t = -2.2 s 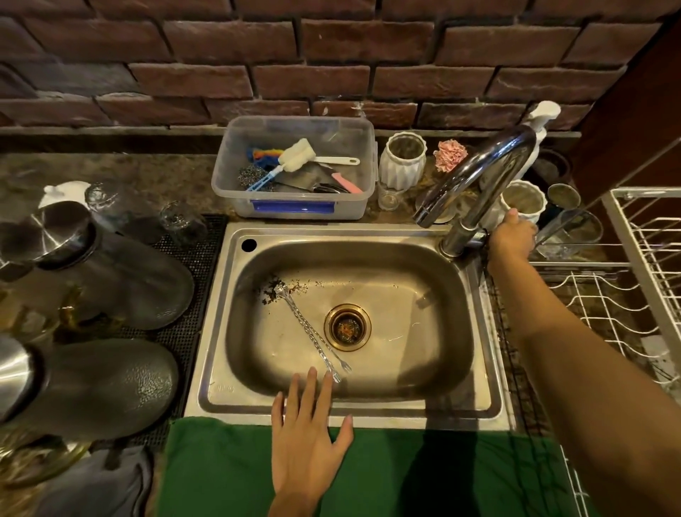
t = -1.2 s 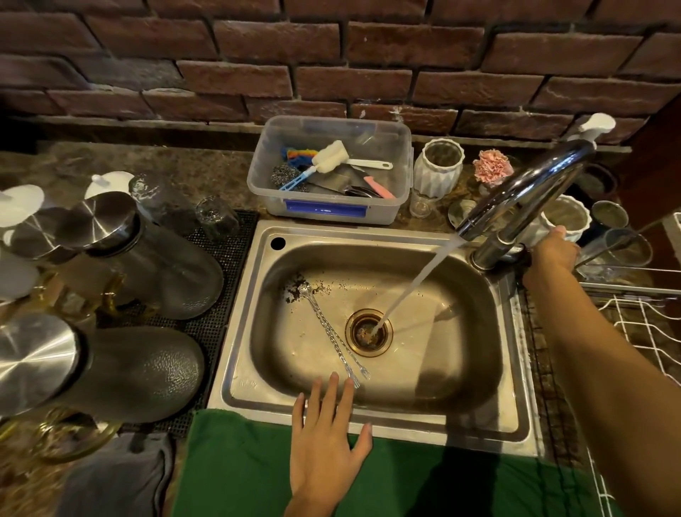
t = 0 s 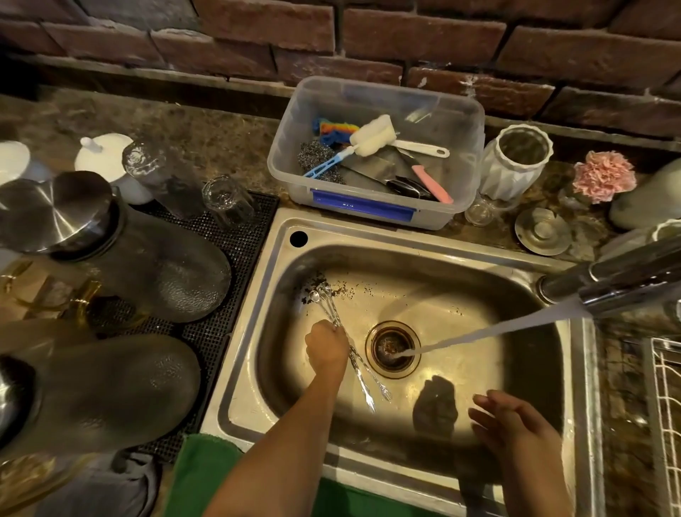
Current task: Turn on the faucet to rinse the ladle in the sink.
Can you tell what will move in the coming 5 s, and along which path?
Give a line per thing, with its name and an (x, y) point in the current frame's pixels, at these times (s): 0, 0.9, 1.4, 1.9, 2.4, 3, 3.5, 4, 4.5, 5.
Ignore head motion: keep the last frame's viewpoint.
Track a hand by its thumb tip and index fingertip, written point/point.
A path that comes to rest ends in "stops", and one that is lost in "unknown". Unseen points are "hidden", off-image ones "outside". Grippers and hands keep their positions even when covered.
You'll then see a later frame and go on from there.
twisted metal bar spoon with fork end: (347, 341) (431, 404) (535, 435) (539, 426) (541, 423) (544, 423) (549, 424) (549, 401) (555, 380) (512, 343)
left hand: (339, 329)/(338, 334) (414, 394)/(423, 405) (445, 355)/(462, 361) (456, 341)/(459, 337) (455, 335)/(461, 337) (455, 337)/(466, 344) (455, 327)/(467, 337) (437, 316)/(456, 330) (456, 330)/(470, 327) (413, 327)/(423, 320)
right hand: (497, 404)/(483, 397) (466, 419)/(448, 411) (569, 454)/(542, 440) (572, 443)/(550, 434) (574, 441)/(549, 429) (576, 439)/(548, 423) (587, 443)/(560, 428) (586, 411)/(553, 405) (569, 380)/(540, 372) (455, 327)/(439, 324)

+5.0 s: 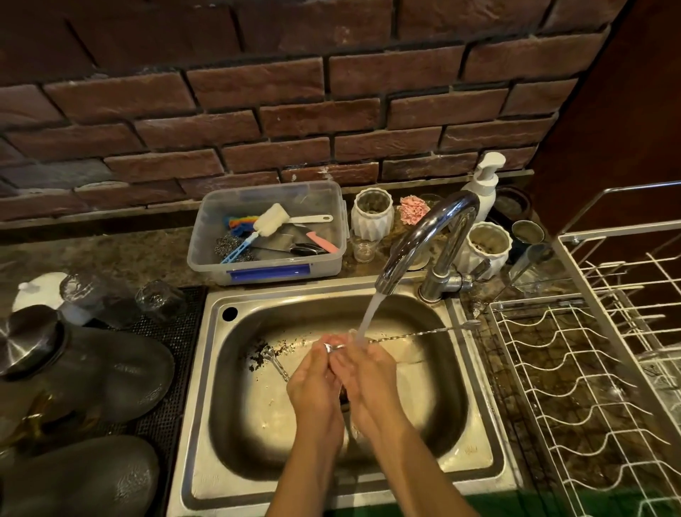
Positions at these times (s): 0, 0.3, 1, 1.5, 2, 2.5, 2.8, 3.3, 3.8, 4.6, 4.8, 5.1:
twisted metal bar spoon with fork end: (396, 337) (360, 342) (323, 349) (306, 359) (292, 364) (317, 356) (346, 347) (372, 342) (405, 350) (417, 351) (375, 355) (302, 360)
left hand: (322, 349)/(330, 342) (284, 356)/(287, 352) (247, 370)/(254, 363) (226, 383)/(240, 375) (209, 387)/(227, 379) (277, 361)/(281, 354) (339, 345)/(344, 341) (334, 340)/(341, 335) (329, 337)/(349, 338) (355, 337)/(362, 332) (361, 346)/(367, 341) (313, 351)/(320, 346)
right hand: (347, 337)/(337, 339) (368, 334)/(356, 333) (368, 336)/(359, 336) (370, 333)/(362, 337) (366, 329)/(348, 339) (383, 342)/(375, 338) (411, 339)/(403, 333) (438, 342)/(432, 335) (479, 355)/(466, 344) (498, 357)/(482, 346) (445, 353)/(432, 345) (356, 343)/(356, 343)

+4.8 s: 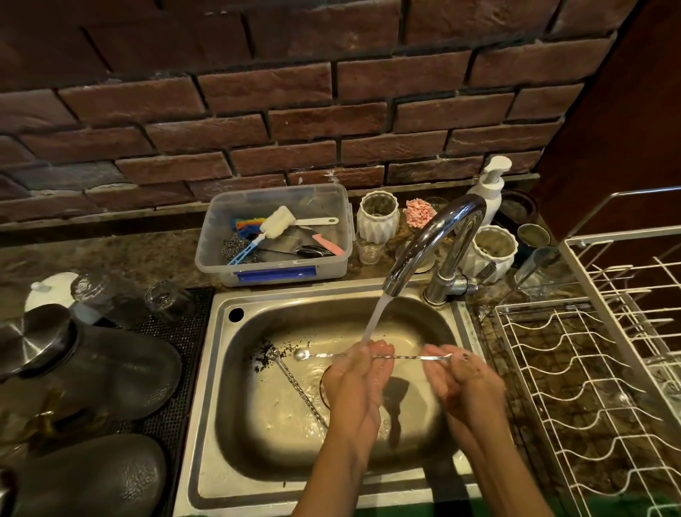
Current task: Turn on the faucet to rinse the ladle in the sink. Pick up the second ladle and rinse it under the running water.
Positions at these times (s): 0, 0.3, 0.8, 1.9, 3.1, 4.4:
twisted metal bar spoon with fork end: (381, 357) (309, 361) (301, 362) (349, 390) (380, 391) (383, 387)
twisted metal bar spoon with fork end: (304, 397) (304, 397) (304, 397) (304, 397) (303, 391) (430, 385)
left hand: (367, 348)/(373, 343) (320, 352)/(326, 347) (314, 350)/(317, 343) (362, 382)/(369, 382) (293, 388)/(295, 386) (340, 344)/(346, 342)
right hand: (451, 356)/(438, 348) (362, 345)/(362, 345) (375, 333)/(360, 336) (350, 380)/(348, 383) (385, 376)/(385, 380) (439, 390)/(429, 384)

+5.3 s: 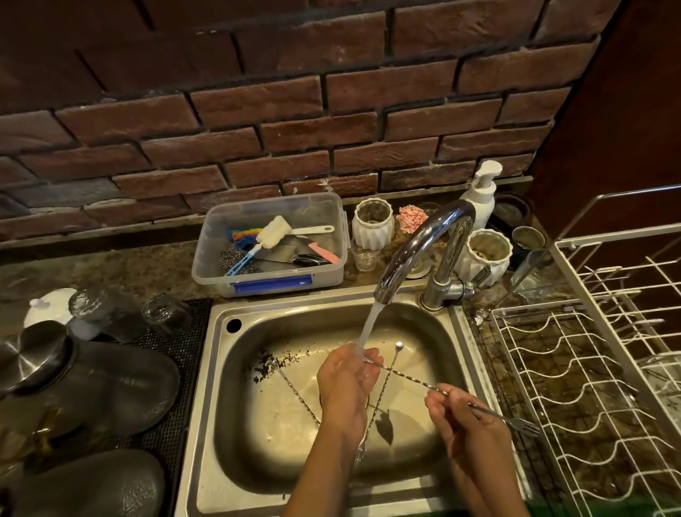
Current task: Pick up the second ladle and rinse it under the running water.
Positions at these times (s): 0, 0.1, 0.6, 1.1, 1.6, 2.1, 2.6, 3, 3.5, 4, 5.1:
twisted metal bar spoon with fork end: (438, 390) (440, 389) (437, 386) (441, 390) (425, 362) (365, 353) (351, 357) (351, 358) (313, 379) (308, 379) (325, 353)
left hand: (360, 352)/(361, 344) (359, 351)/(362, 343) (353, 350)/(367, 355) (367, 357)/(366, 353) (343, 361)/(352, 368) (291, 373)/(297, 374) (282, 377)/(283, 378) (279, 380)/(278, 380) (236, 406)/(239, 407) (231, 401)/(233, 399) (349, 351)/(357, 351)
right hand: (449, 393)/(437, 389) (452, 393)/(438, 388) (446, 392)/(434, 386) (453, 391)/(439, 390) (363, 363)/(353, 362) (359, 355)/(351, 352) (368, 350)/(360, 347) (368, 348)/(358, 346) (381, 342)/(362, 347) (384, 341)/(367, 352) (394, 365)/(393, 355)

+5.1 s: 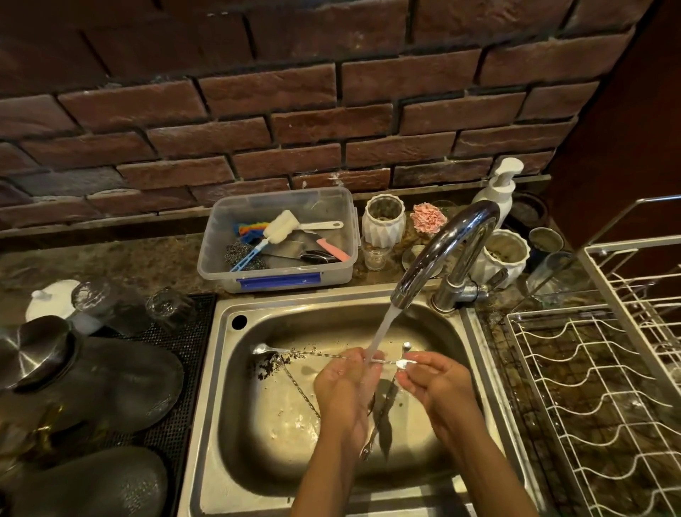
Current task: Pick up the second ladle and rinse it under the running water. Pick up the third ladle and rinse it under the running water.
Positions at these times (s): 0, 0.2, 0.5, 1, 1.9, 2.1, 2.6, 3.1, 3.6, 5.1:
twisted metal bar spoon with fork end: (335, 356) (356, 354) (376, 354) (428, 363) (375, 365) (338, 363) (289, 370) (329, 361) (361, 402) (387, 395)
twisted metal bar spoon with fork end: (305, 397) (305, 397) (305, 397) (305, 397) (305, 397) (305, 397) (305, 397) (305, 397) (305, 397) (323, 363)
left hand: (359, 354)/(367, 354) (362, 353)/(367, 350) (352, 349)/(360, 349) (347, 340)/(365, 346) (384, 358)/(393, 358) (345, 357)/(354, 356) (329, 359)/(335, 360) (349, 358)/(368, 363) (365, 403)/(368, 416) (316, 377)/(314, 373)
right hand: (405, 369)/(404, 359) (426, 360)/(423, 351) (451, 362)/(447, 351) (507, 377)/(503, 364) (460, 371)/(454, 362) (415, 361)/(412, 353) (364, 350)/(356, 360) (392, 368)/(381, 377) (366, 377)/(365, 380) (380, 426)/(378, 421)

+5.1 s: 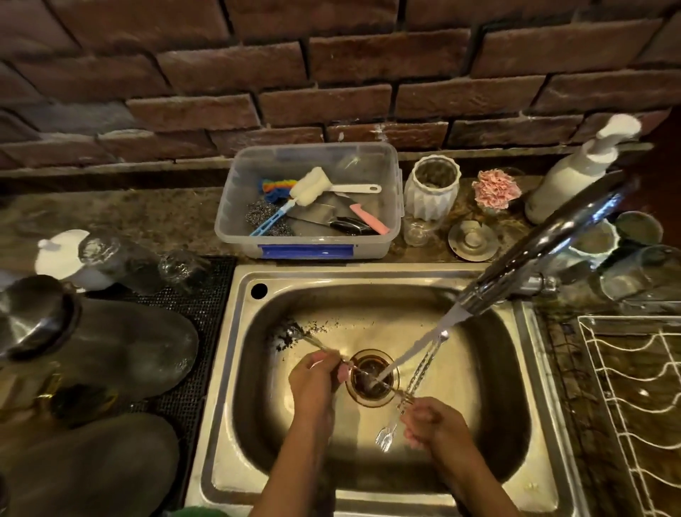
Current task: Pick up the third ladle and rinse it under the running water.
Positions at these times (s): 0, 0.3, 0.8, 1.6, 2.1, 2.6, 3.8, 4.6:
twisted metal bar spoon with fork end: (362, 372) (423, 425) (566, 501) (578, 483) (588, 485) (588, 483) (538, 415) (438, 381)
left hand: (340, 361)/(337, 356) (391, 382)/(389, 382) (385, 349)/(390, 348) (411, 355)/(404, 337) (395, 341)/(410, 346) (391, 345)/(398, 348) (416, 352)/(420, 347) (327, 357)/(323, 350)
right hand: (407, 422)/(404, 415) (417, 400)/(411, 400) (498, 427)/(492, 424) (513, 425)/(501, 422) (516, 422)/(500, 417) (512, 422)/(501, 417) (482, 375)/(468, 371) (433, 342)/(420, 340)

